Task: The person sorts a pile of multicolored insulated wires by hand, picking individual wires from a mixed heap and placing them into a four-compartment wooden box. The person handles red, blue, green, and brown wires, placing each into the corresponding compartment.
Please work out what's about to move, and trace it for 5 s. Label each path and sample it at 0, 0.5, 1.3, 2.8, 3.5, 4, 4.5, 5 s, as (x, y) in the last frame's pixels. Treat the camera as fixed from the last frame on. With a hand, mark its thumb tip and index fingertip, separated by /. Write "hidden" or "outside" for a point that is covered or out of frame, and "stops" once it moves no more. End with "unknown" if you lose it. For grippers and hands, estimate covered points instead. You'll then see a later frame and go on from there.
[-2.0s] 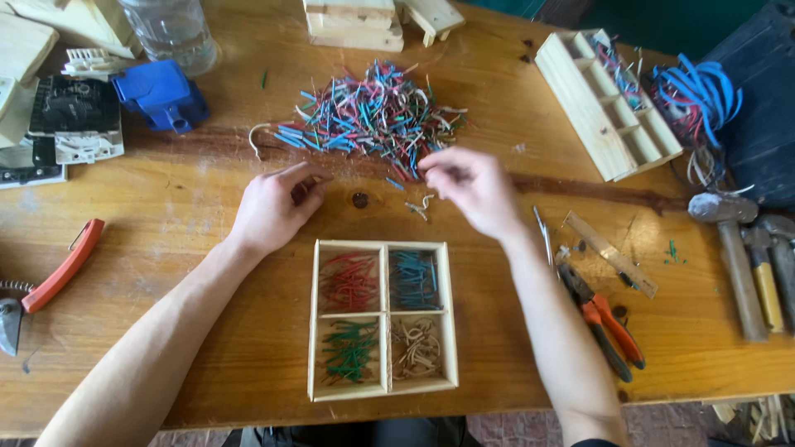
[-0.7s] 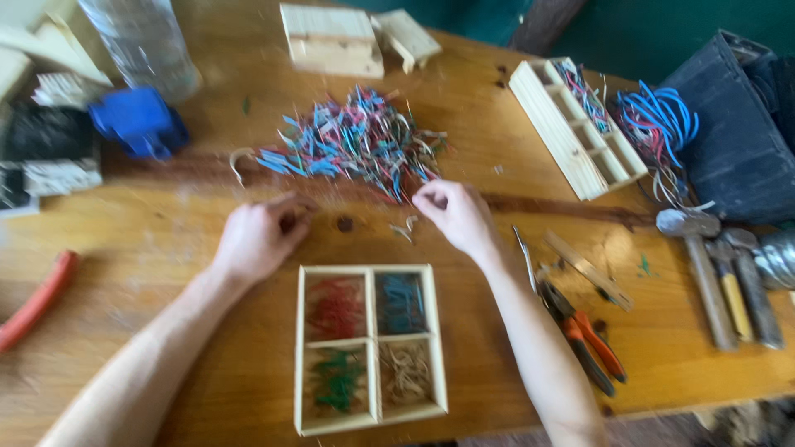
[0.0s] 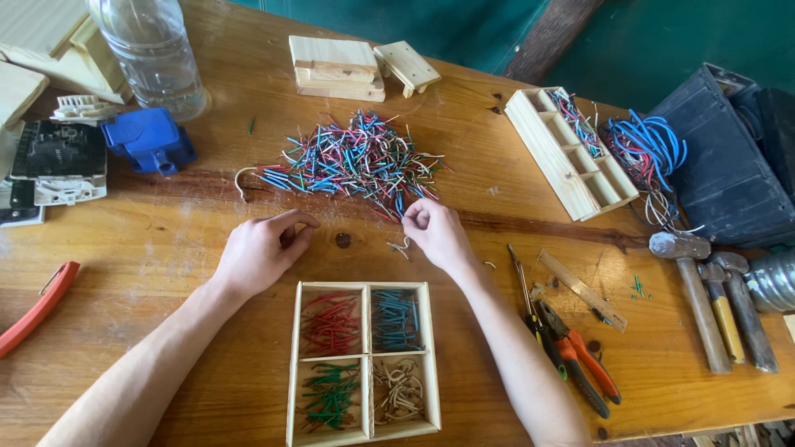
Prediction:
short blue wire: (399, 217) (406, 212) (394, 321) hidden hidden hidden hidden hidden
short blue wire: hidden hidden hidden hidden hidden (403, 199) (402, 200) (408, 223)
right hand: (404, 222)/(405, 220) (405, 217)/(406, 210) (427, 305)/(406, 296) (417, 298)/(410, 299) (409, 206)/(406, 202) (407, 209)/(405, 207) (408, 205)/(406, 203) (419, 234)/(416, 230)

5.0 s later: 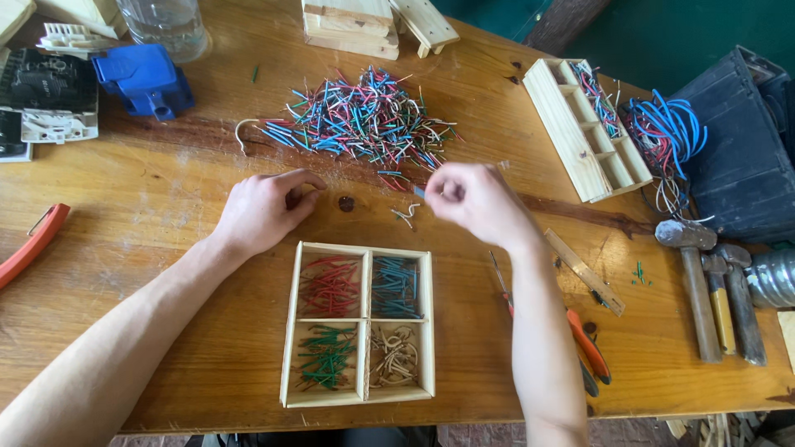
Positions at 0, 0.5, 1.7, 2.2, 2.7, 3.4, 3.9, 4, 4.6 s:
small cream wire piece: (405, 216) (405, 216) hidden (407, 215) (414, 247) hidden hidden hidden hidden
short curved cream wire: (404, 219) (404, 219) (404, 219) (404, 219) (404, 219) (397, 218) (395, 338) hidden hidden
right hand: (429, 203)/(427, 199) (425, 206)/(416, 198) (408, 239)/(397, 217) (412, 230)/(414, 225) (421, 261)/(430, 259) (408, 228)/(408, 224) (416, 320)/(426, 320) (415, 315)/(426, 313) (454, 201)/(448, 197)

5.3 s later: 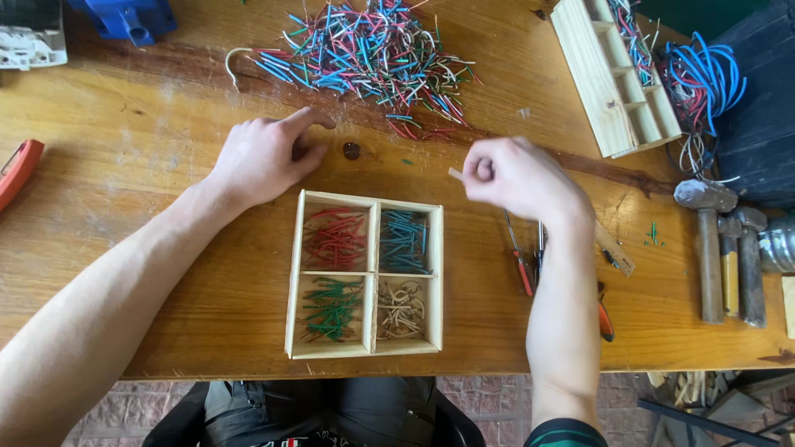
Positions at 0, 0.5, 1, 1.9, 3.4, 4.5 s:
left hand: (319, 152)/(325, 127) (325, 154)/(326, 139) (289, 83)/(280, 78) (422, 224)/(422, 215) (274, 55)/(285, 62) (281, 83)/(277, 72)
right hand: (467, 187)/(470, 187) (475, 159)/(465, 160) (456, 172)/(450, 173) (457, 177)/(454, 176) (453, 185)/(448, 184) (449, 185)/(446, 178)

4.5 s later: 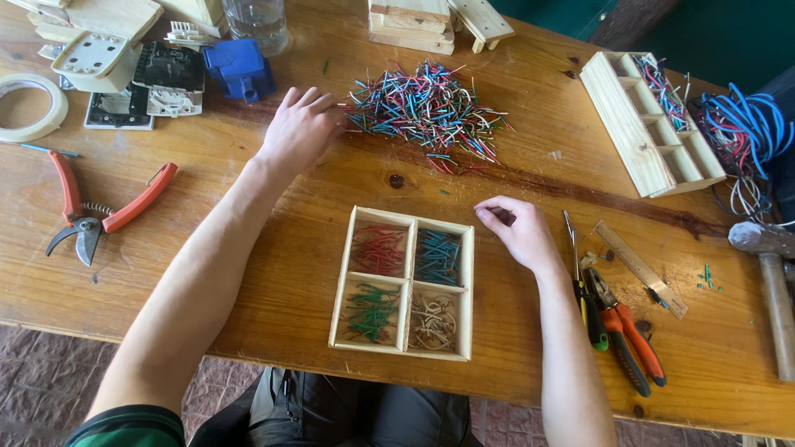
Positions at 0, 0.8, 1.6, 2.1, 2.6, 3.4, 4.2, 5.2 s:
long hooked cream wire: (308, 112) (308, 112) (312, 109) (309, 105) (425, 185) hidden (429, 313) (429, 313)
short blue wire: hidden hidden hidden hidden hidden hidden (359, 121) (433, 327)
left hand: (341, 129)/(339, 121) (423, 257)/(420, 256) (322, 119)/(295, 127) (295, 107)/(276, 104) (390, 176)/(409, 167) (427, 294)/(430, 295) (353, 129)/(346, 127) (438, 223)/(445, 222)

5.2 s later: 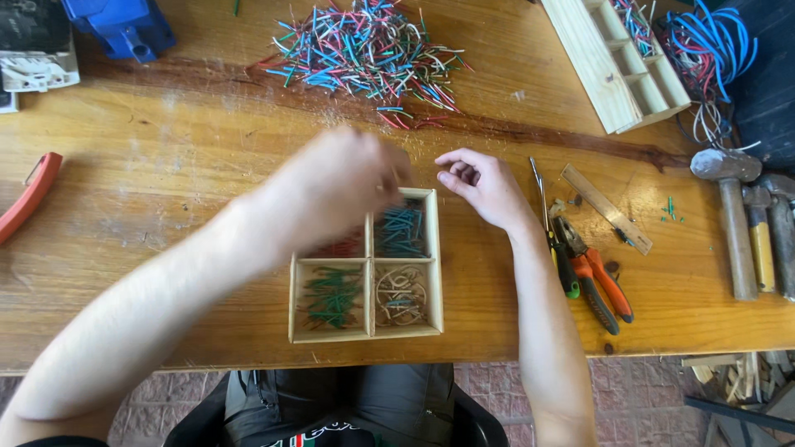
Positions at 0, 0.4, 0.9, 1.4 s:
short blue wire: (397, 304) (397, 304) (407, 265) (417, 225)
left hand: (391, 191)/(399, 188) (308, 96)/(295, 88) (398, 286)/(396, 295) (403, 228)/(385, 209)

